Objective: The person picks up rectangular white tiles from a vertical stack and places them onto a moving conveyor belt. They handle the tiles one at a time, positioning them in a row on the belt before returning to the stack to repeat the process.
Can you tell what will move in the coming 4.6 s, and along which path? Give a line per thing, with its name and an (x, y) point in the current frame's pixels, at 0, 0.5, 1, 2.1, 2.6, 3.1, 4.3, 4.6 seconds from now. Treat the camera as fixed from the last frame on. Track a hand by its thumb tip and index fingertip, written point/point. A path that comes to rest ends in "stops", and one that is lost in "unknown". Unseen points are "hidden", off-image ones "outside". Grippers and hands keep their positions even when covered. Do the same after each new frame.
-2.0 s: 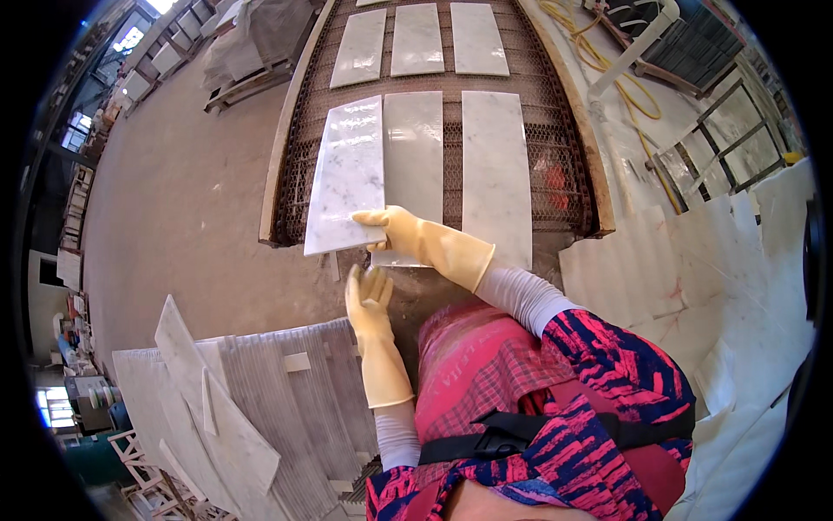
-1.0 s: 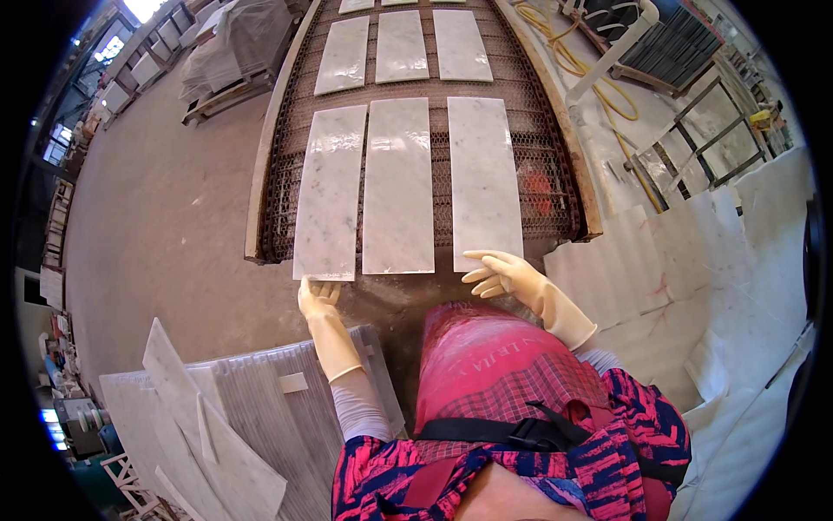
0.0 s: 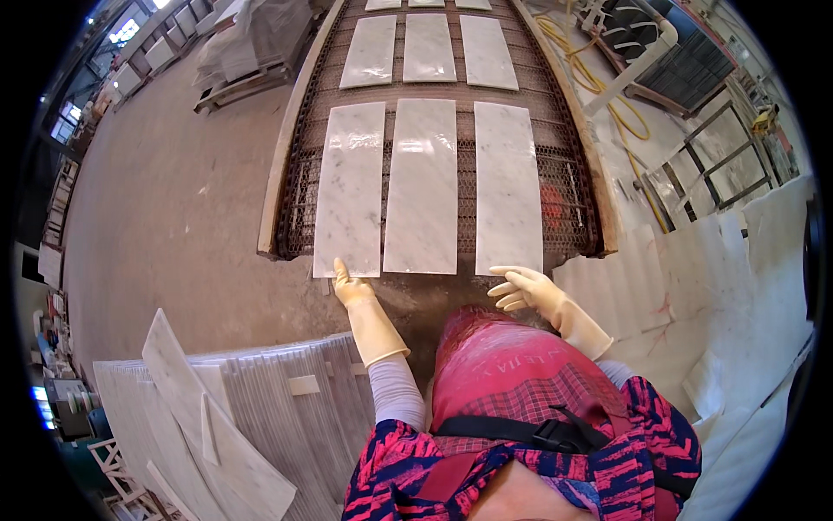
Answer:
white marble tile: (350, 188) (351, 182) (354, 165) stops
white marble tile: (423, 184) (423, 184) (423, 184) (433, 174) (432, 170) (427, 169) (431, 160) (429, 160)
white marble tile: (508, 186) (511, 182) (511, 182) (511, 182) (511, 182) (513, 176) (509, 165) (509, 165)
left hand: (334, 258)/(340, 250) (327, 250)/(336, 244) (363, 253)/(372, 257) (426, 241)/(441, 250) (425, 241)/(437, 250) (420, 238)/(431, 250) (427, 248)/(446, 268) (428, 248)/(445, 266)
right hand: (512, 272)/(498, 270) (508, 279)/(493, 278) (511, 279)/(496, 279) (512, 279)/(497, 280) (518, 265)/(500, 269) (520, 245)/(497, 259) (428, 113)/(431, 87) (421, 109)/(431, 83)

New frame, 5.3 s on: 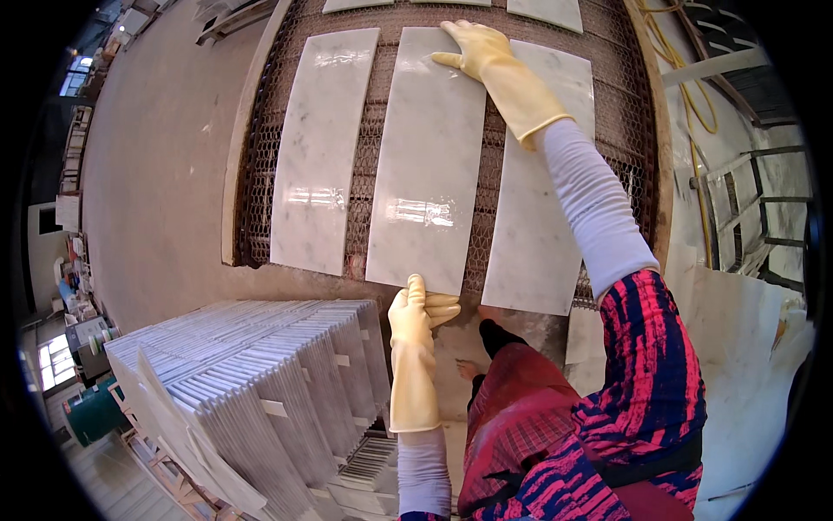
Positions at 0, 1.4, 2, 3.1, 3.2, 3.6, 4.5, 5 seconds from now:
white marble tile: (427, 158) (439, 97) stops
white marble tile: hidden hidden hidden (330, 485) (330, 485) (333, 486) (346, 493) (362, 493)
small bunch of white marble tiles: hidden hidden hidden (324, 485) (324, 485) (327, 485) (342, 494) (347, 488)
left hand: (413, 274)/(432, 289) (400, 400)/(419, 395) (429, 474)/(444, 468) (361, 519)/(365, 513) outside/(352, 520) outside/(333, 519) outside outside/(341, 518)
right hand: (434, 57)/(447, 23) (407, 324)/(412, 308) (403, 449)/(399, 436) (353, 480)/(346, 469) (336, 483)/(327, 471) (314, 481)/(304, 467) (327, 489)/(317, 480) (339, 488)/(335, 476)

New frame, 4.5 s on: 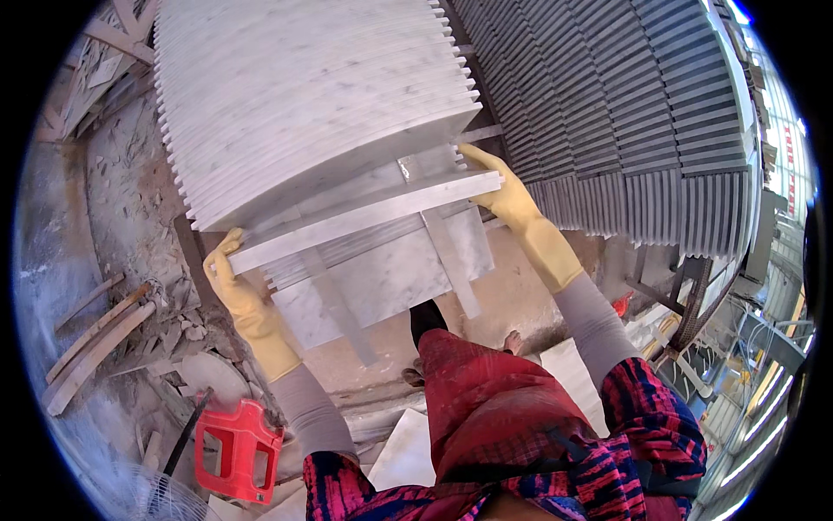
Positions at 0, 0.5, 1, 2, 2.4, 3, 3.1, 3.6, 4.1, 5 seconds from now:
white marble tile: (367, 221) (372, 251) (474, 357) (601, 323) (636, 304) (654, 279) (658, 273) (658, 256) stops
small bunch of white marble tiles: (364, 212) (369, 216) (480, 346) (606, 321) (640, 302) (658, 277) (661, 272) (659, 255) stops
left hand: (218, 253)/(231, 248) (221, 246)/(238, 239) (421, 331)/(401, 331) (628, 282)/(610, 288) (656, 249)/(638, 252) (668, 232)/(651, 238) (670, 231)/(653, 238) (646, 228)/(631, 230) (641, 233)/(625, 236) (639, 235)/(628, 243)
right hand: (464, 191)/(464, 159) (472, 217)/(469, 194) (584, 347)/(575, 342) (651, 354)/(638, 353) (682, 337)/(671, 338) (701, 304)/(690, 307) (707, 295)/(695, 298) (715, 270)/(707, 270) stops

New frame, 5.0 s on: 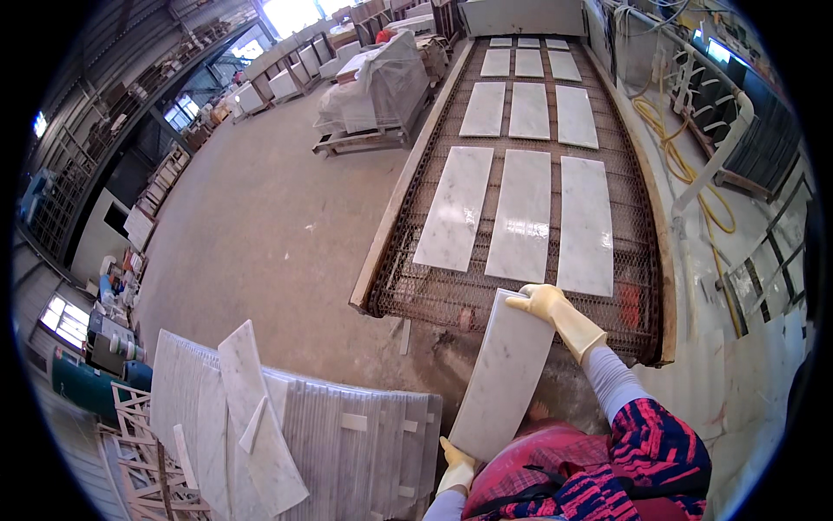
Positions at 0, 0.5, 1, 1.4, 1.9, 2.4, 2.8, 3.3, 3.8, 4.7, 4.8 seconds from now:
white marble tile: (504, 376) (503, 376) (503, 375) (509, 371) (510, 367) stops
small bunch of white marble tiles: (501, 375) (500, 374) (501, 374) (506, 370) (507, 366) (511, 363) (510, 359) (512, 357) (508, 363) stops
right hand: (511, 302)/(523, 297) (511, 300)/(522, 294) (510, 299)/(520, 293) (506, 295)/(519, 289) (523, 272)/(522, 265) (565, 346)/(560, 335) (557, 381)/(551, 377) (556, 392)/(560, 391) (527, 411)/(511, 416) (516, 411)/(507, 418) (515, 410)/(508, 417)

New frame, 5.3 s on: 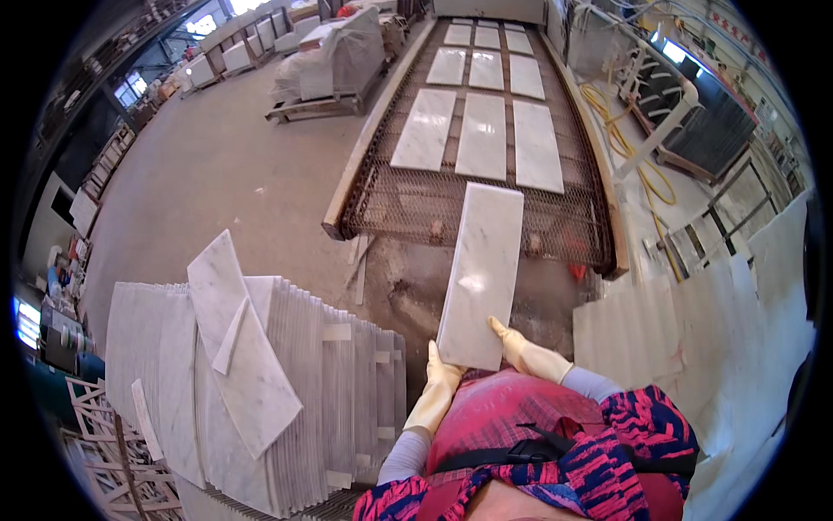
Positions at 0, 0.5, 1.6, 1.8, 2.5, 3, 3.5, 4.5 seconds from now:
small bunch of white marble tiles: (479, 275) (477, 276) (479, 283) (480, 284) (479, 283) (475, 284) (481, 279) (451, 278)
left hand: (428, 341)/(449, 335) (424, 340)/(444, 337) (425, 356)/(448, 351) (424, 357)/(448, 352) (427, 355)/(449, 350) (429, 351)/(447, 347) (431, 346)/(447, 344) (422, 352)/(442, 354)
right hand: (490, 317)/(480, 329) (490, 315)/(480, 329) (493, 327)/(483, 337) (493, 328)/(483, 338) (492, 327)/(486, 340) (489, 324)/(484, 336) (492, 322)/(486, 332) (508, 329)/(502, 339)

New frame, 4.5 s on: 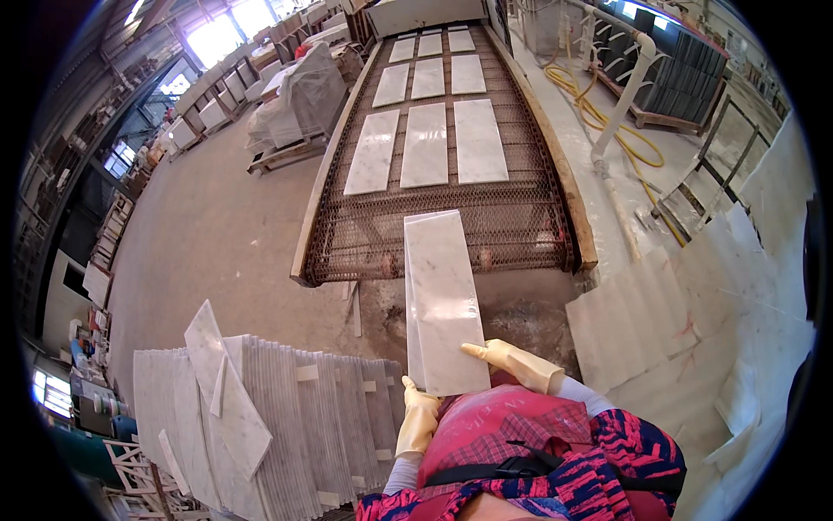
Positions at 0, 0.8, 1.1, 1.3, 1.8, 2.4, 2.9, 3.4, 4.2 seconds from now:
white marble tile: (446, 302) (464, 300) (468, 304) (467, 310) (469, 315) (466, 319) (465, 318) (465, 316) (468, 312)
small bunch of white marble tiles: (419, 302) (429, 304) (427, 300) (425, 299) (427, 299) (426, 299) (424, 295) (424, 293) (426, 287)
left hand: (401, 377)/(423, 375) (406, 371)/(425, 365) (406, 370)/(423, 367) (404, 369)/(422, 366) (405, 365)/(423, 360) (401, 363)/(419, 357) (402, 362)/(420, 357) (403, 359)/(421, 353) (406, 355)/(424, 350)
right hand: (468, 347)/(470, 357) (493, 336)/(484, 341) (495, 341)/(488, 345) (498, 349)/(493, 350) (498, 356)/(494, 356) (495, 354)/(491, 355) (493, 353)/(490, 357) (492, 352)/(491, 353) (492, 348)/(494, 349)

